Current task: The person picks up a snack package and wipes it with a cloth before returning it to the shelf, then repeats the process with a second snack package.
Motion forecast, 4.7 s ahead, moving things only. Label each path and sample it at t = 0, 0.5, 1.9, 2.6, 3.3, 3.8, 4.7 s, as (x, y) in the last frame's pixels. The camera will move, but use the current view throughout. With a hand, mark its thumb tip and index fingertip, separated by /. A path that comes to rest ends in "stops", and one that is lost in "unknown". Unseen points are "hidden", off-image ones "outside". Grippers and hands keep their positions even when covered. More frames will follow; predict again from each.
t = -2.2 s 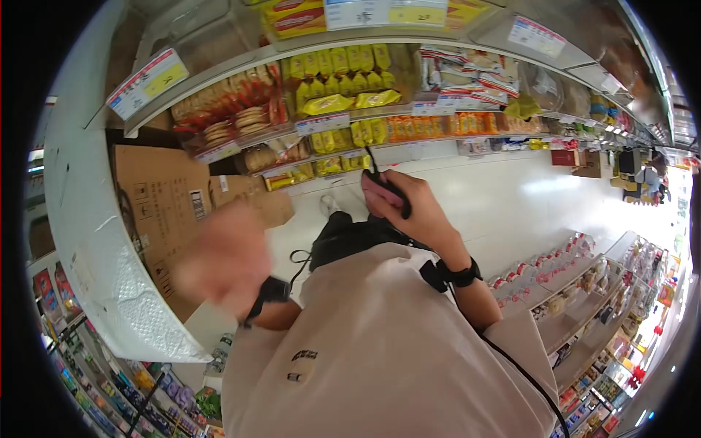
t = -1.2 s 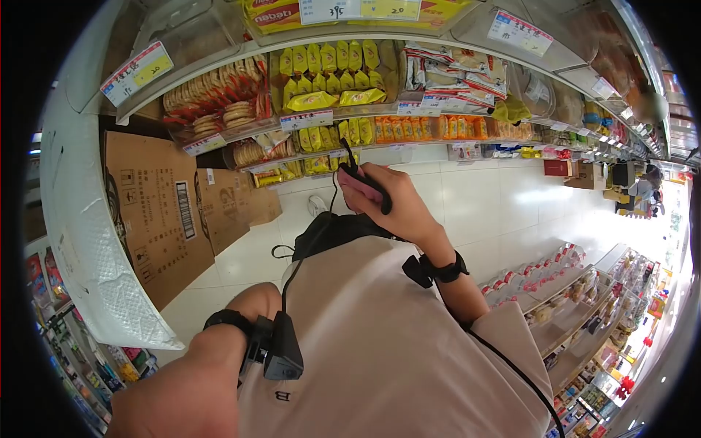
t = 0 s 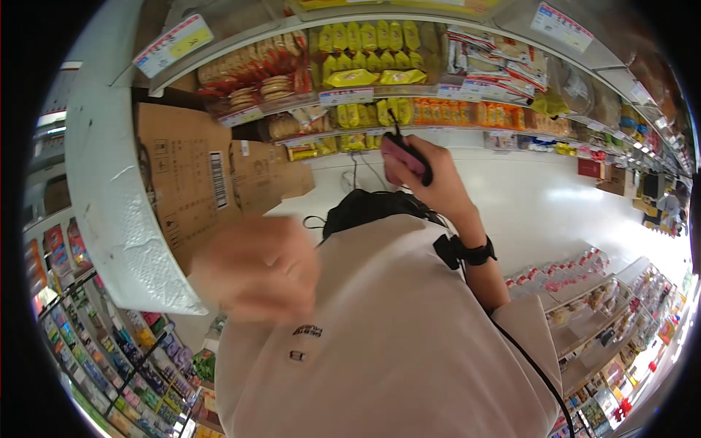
pink cloth with black trim: (403, 158) (399, 169) (322, 133) (417, 99) (380, 64) (452, 97) (429, 121)
rice cracker packet with red label: hidden hidden hidden (394, 98) (356, 132) (392, 111) (396, 126)
left hand: (304, 317)/(298, 299) (319, 108)/(312, 104) (336, 140)/(326, 102) (407, 93)/(430, 80) (300, 101)/(353, 47) (405, 93)/(394, 67) (343, 75)/(446, 68)
right hand: (396, 164)/(404, 150) (389, 170)/(395, 165) (318, 149)/(293, 106) (400, 114)/(385, 62) (376, 106)/(369, 66) (471, 90)/(451, 70) (407, 179)/(401, 130)

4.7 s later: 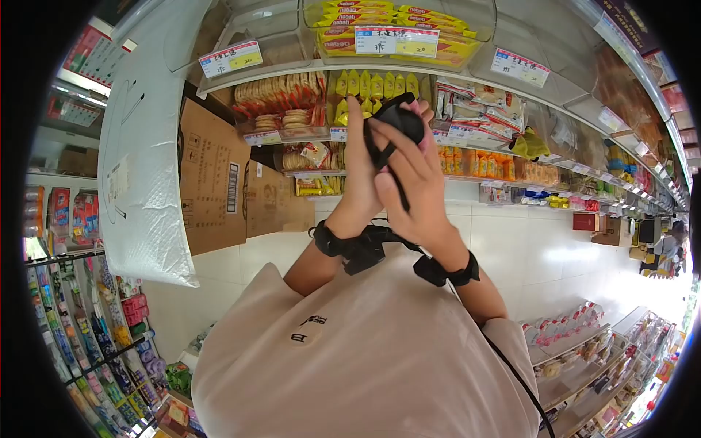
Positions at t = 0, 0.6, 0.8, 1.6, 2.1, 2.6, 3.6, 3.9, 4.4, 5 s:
pink cloth with black trim: (399, 131) (427, 121) (423, 144) (495, 187) (525, 208) (539, 194) (533, 207) (526, 205) (500, 195) (391, 188)
rice cracker packet with red label: (379, 140) (401, 154) (415, 140) (497, 150) (553, 181) (545, 160) (522, 112) (515, 107) (503, 101) hidden
left hand: (346, 100)/(418, 102) (387, 105)/(425, 104) (410, 116)/(416, 95) (488, 149)/(485, 140) (521, 188)/(537, 157) (527, 163)/(521, 153) (514, 108)/(497, 105) (504, 102)/(493, 119) (474, 130)/(468, 146) (319, 164)/(319, 170)
right hand: (382, 172)/(380, 138) (411, 146)/(405, 106) (432, 136)/(415, 122) (499, 164)/(487, 167) (535, 188)/(527, 186) (539, 177)/(531, 182) (547, 195)/(531, 193) (536, 195)/(525, 192) (512, 183)/(501, 182) (389, 176)/(389, 179)

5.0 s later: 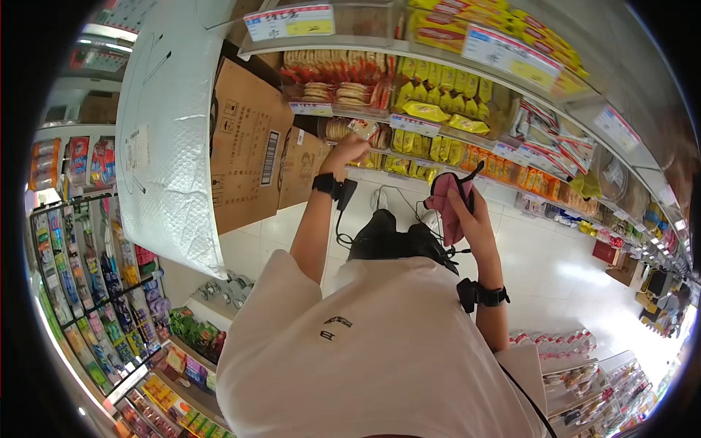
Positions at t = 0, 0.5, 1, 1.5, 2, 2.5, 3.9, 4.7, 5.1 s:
pink cloth with black trim: (450, 204) (439, 208) (443, 195) (468, 191) (504, 199) (523, 211) (526, 219) (529, 229) (538, 224)
rice cracker packet with red label: (363, 129) (365, 132) (384, 172) (436, 160) (467, 173) (489, 183) (492, 184) (489, 190) (508, 183)
left hand: (369, 145)/(367, 151) (366, 124)/(357, 120) (384, 169)/(385, 155) (439, 146)/(440, 132) (484, 145)/(487, 138) (500, 154)/(504, 152) (498, 154)/(495, 154) (502, 147)/(508, 148) (499, 167)/(499, 158)
right hand: (452, 191)/(449, 190) (442, 196)/(437, 195) (450, 185)/(445, 179) (454, 177)/(455, 161) (484, 186)/(489, 173) (504, 198)/(508, 184) (521, 200)/(523, 186) (513, 214)/(522, 213) (530, 208)/(536, 202)

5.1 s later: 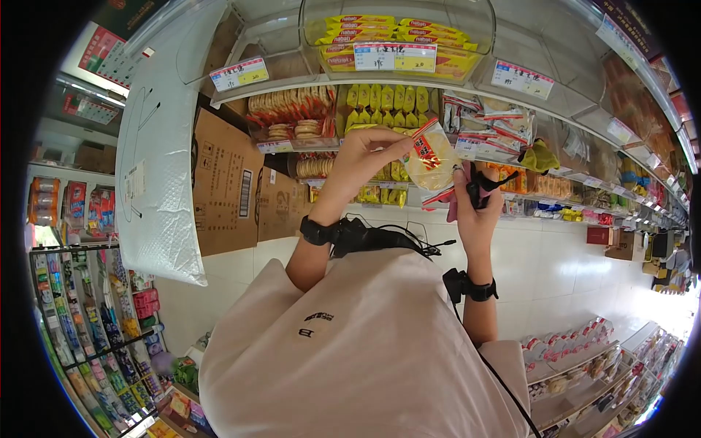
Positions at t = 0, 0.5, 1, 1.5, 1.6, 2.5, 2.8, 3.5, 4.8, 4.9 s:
pink cloth with black trim: (470, 191) (472, 202) (462, 169) (386, 155) (380, 144) (377, 159) (312, 157) (378, 176) (477, 206) (473, 207)
rice cracker packet with red label: (430, 162) (431, 171) (393, 144) (389, 170) (388, 177) (368, 153) (365, 158) (358, 170) (407, 114) (409, 110)
left hand: (409, 146)/(413, 142) (392, 143)/(406, 141) (384, 113)/(407, 102) (358, 125)/(413, 125) (340, 127)/(392, 119) (318, 138)/(327, 131) (279, 138)/(324, 124) (340, 131)/(376, 131) (415, 107)/(400, 98) (410, 115)/(398, 106)
right hand: (456, 177)/(463, 172) (465, 182)/(473, 165) (457, 164)/(458, 153) (381, 177)/(372, 142) (379, 165)/(365, 138) (356, 166)/(365, 152) (307, 193)/(290, 156) (369, 167)/(371, 173) (472, 192)/(468, 193) (467, 193)/(464, 195)

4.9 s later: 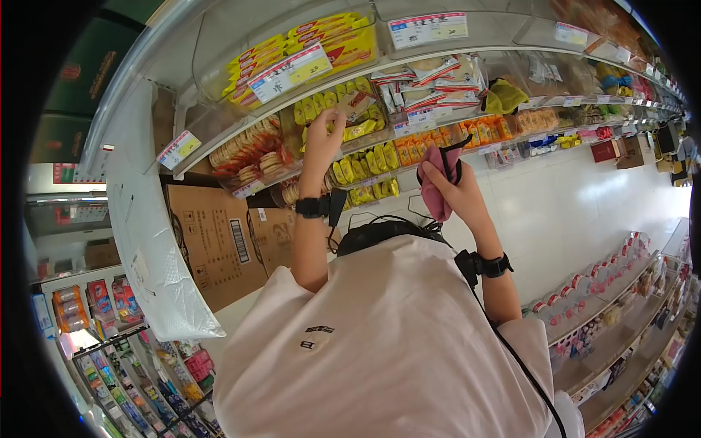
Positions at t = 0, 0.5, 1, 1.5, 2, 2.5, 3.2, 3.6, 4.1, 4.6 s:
pink cloth with black trim: (439, 180) (403, 195) (390, 232) (335, 343) (331, 358) (407, 289) (404, 241) (394, 234) (398, 220) (402, 222)
left hand: (345, 113)/(335, 108) (343, 181)/(349, 176) (345, 264)/(348, 253) (312, 381)/(313, 367) (291, 374)/(299, 362) (315, 207)/(320, 206) (303, 161)/(291, 159) (301, 159)/(291, 157) (303, 154)/(294, 153) (305, 153)/(296, 152)
right hand: (426, 168)/(427, 170) (392, 187)/(395, 193) (379, 233)/(380, 230) (325, 351)/(327, 340) (321, 362)/(326, 350) (398, 285)/(395, 280) (398, 232)/(400, 238) (389, 224)/(391, 230) (391, 211)/(393, 217) (396, 213)/(399, 219)

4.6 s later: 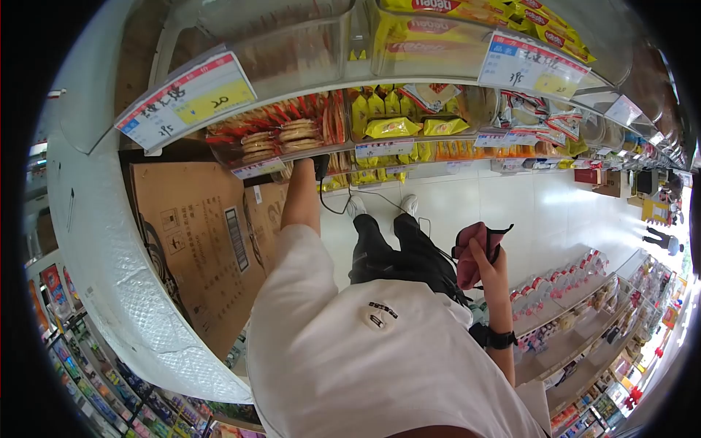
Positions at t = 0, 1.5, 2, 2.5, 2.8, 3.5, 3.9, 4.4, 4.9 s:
pink cloth with black trim: (476, 252) (469, 252) (471, 245) (481, 231) (473, 212) (525, 209) (544, 212) (550, 227) (569, 223)
rice cracker packet with red label: hidden hidden (332, 166) (341, 192) (383, 209) (489, 222) (525, 203) (531, 197) (541, 200)
left hand: (317, 118)/(304, 115) (336, 146)/(327, 143) (330, 155)/(321, 150) (352, 185)/(341, 182) (391, 199)/(392, 187) (505, 218)/(500, 197) (539, 164)/(534, 164) (550, 172)/(549, 160) (554, 168)/(556, 155)
right hand: (474, 242)/(469, 246) (468, 244)/(463, 249) (473, 234)/(461, 237) (482, 221)/(469, 221) (472, 202)/(461, 198) (520, 192)/(509, 188) (554, 197)/(538, 191) (541, 220)/(538, 199) (579, 211)/(567, 192)

